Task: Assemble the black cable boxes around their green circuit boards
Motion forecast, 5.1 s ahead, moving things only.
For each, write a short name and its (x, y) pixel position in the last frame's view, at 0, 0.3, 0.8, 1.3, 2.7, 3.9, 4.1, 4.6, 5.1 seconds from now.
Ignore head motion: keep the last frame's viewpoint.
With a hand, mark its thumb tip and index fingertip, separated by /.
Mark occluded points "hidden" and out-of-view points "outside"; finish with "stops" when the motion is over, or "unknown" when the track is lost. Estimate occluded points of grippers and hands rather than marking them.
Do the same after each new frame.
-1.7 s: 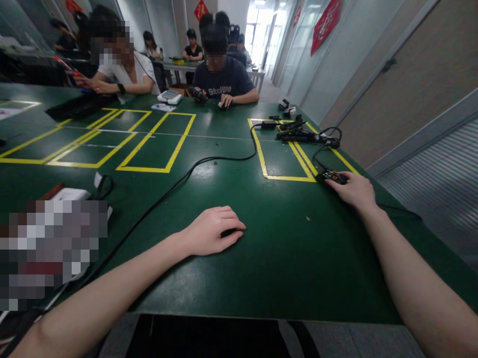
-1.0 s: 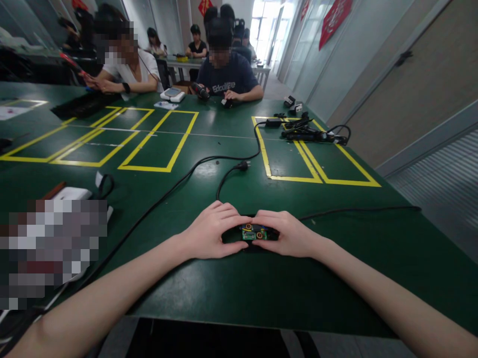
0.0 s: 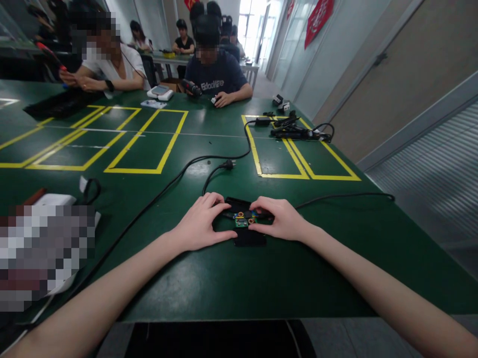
green circuit board with black power cable: (245, 219) (245, 220) (242, 217) (240, 221) (238, 212) (238, 223) stops
black plastic box base shell: (250, 239) (250, 239) (250, 239) (250, 239) (250, 239) (250, 239) (250, 239) (245, 223) (244, 223)
left hand: (236, 236)/(232, 210) (233, 235)/(233, 208) (227, 230)/(230, 208) (224, 220)/(229, 211) (222, 213)/(222, 214) (219, 223)/(221, 223) (218, 219)/(222, 218) (222, 220)/(221, 225) (222, 220)/(222, 223)
right hand: (249, 226)/(251, 214) (254, 228)/(253, 218) (246, 224)/(244, 214) (245, 226)/(242, 213) (256, 213)/(253, 208) (257, 223)/(254, 223) (256, 223)/(252, 219) (252, 229)/(253, 222) (252, 229)/(253, 224)

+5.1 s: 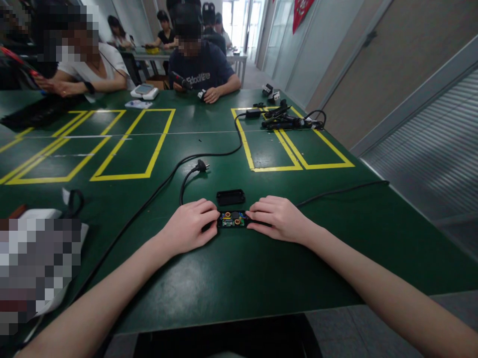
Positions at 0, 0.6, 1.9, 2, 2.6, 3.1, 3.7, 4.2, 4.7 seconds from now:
black plastic box lid shell: (231, 197) (229, 197) (233, 205) (233, 205) (233, 207) (234, 215) (235, 219) (233, 223) (233, 225)
left hand: (216, 221)/(216, 223) (225, 231)/(222, 213) (224, 230)/(228, 212) (224, 229)/(228, 212) (223, 231)/(223, 217) (223, 232)/(224, 213) (225, 232)/(220, 222) (226, 231)/(227, 223) (230, 234)/(230, 220)
right hand: (247, 226)/(248, 222) (246, 209)/(236, 195) (246, 209)/(239, 197) (246, 209)/(240, 198) (252, 199)/(240, 189) (252, 202)/(239, 192) (241, 236)/(232, 213) (237, 231)/(233, 220) (238, 235)/(235, 222)

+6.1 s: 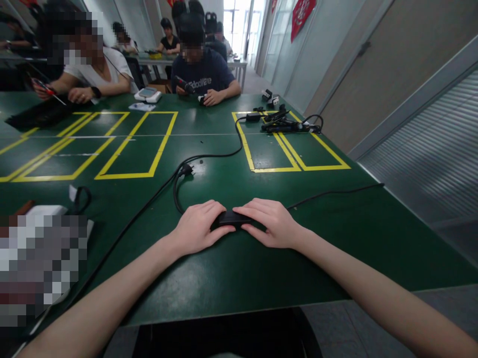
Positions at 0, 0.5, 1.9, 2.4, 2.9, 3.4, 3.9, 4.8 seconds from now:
green circuit board with black power cable: hidden hidden hidden hidden (327, 169) (329, 167) (336, 164) (252, 198)
black plastic box base shell: (232, 224) (252, 197) (328, 167) (327, 170) (325, 174) (327, 172) (325, 170) (245, 208)
black plastic box lid shell: (232, 217) (253, 190) (329, 162) (329, 162) (329, 163) hidden hidden (245, 191)
left hand: (234, 227)/(224, 220) (228, 217)/(237, 194) unknown
right hand: (242, 225)/(231, 212) (255, 203)/(245, 182) (321, 166)/(334, 164) unknown

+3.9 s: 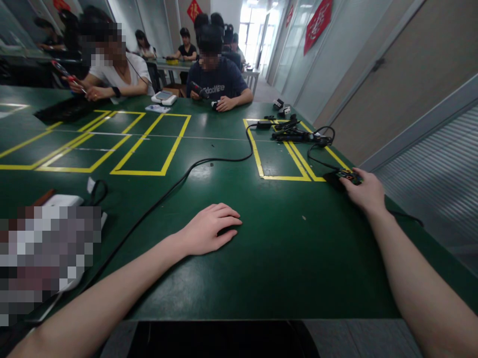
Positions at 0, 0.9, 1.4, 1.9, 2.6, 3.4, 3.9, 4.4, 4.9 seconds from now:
green circuit board with black power cable: (348, 177) (260, 204) (244, 222) (243, 220) (248, 220) (238, 216) (238, 218) (237, 211) (240, 213)
black plastic box base shell: (336, 182) (256, 213) (243, 238) stops
black plastic box lid shell: hidden (255, 197) (248, 200) (239, 204) stops
left hand: (236, 231)/(243, 227) (236, 225)/(244, 213) (237, 236)/(242, 209) (234, 233)/(242, 209) (232, 232)/(239, 207) (229, 222)/(238, 208) (224, 218)/(225, 215) (224, 212)/(226, 211) (223, 212)/(224, 215)
right hand: (339, 178)/(344, 172) (258, 213)/(252, 203) (243, 230)/(237, 216) (242, 227)/(237, 213) (260, 222)/(251, 215) (251, 215)/(248, 215) (249, 225)/(243, 214) (248, 215)/(244, 205) (259, 210)/(261, 216)

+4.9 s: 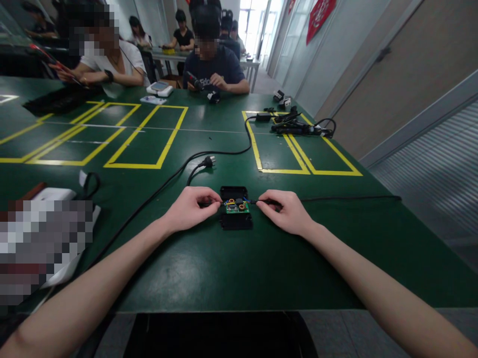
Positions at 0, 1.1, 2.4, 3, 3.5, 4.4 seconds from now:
green circuit board with black power cable: (237, 207) (234, 213) (235, 213) (234, 212) (235, 215) (235, 216)
left hand: (220, 206)/(221, 208) (216, 214)/(219, 215) (223, 218)/(219, 220) (226, 228)/(233, 198) (225, 224)/(232, 210) (226, 225)/(231, 210)
right hand: (256, 204)/(258, 209) (253, 212)/(250, 214) (251, 215)/(253, 220) (246, 212)/(236, 197) (248, 204)/(242, 207) (248, 202)/(241, 196)

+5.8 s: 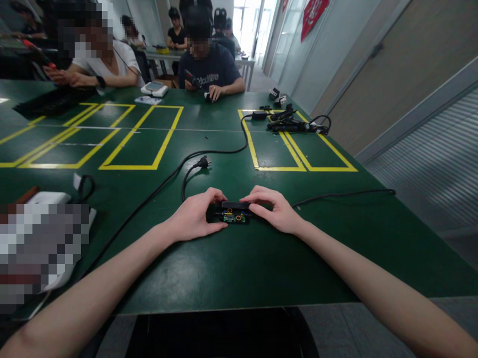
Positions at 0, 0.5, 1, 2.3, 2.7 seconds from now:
black plastic box lid shell: (235, 206) (236, 211) (236, 211) (237, 218) (239, 218)
left hand: (224, 225)/(225, 202) (226, 218)/(230, 206) (227, 219)/(229, 208) (236, 227)/(225, 222) (239, 229)/(227, 220)
right hand: (247, 207)/(240, 206) (245, 221)/(236, 209) (244, 219)/(232, 208) (239, 228)/(231, 215) (240, 229)/(235, 218)

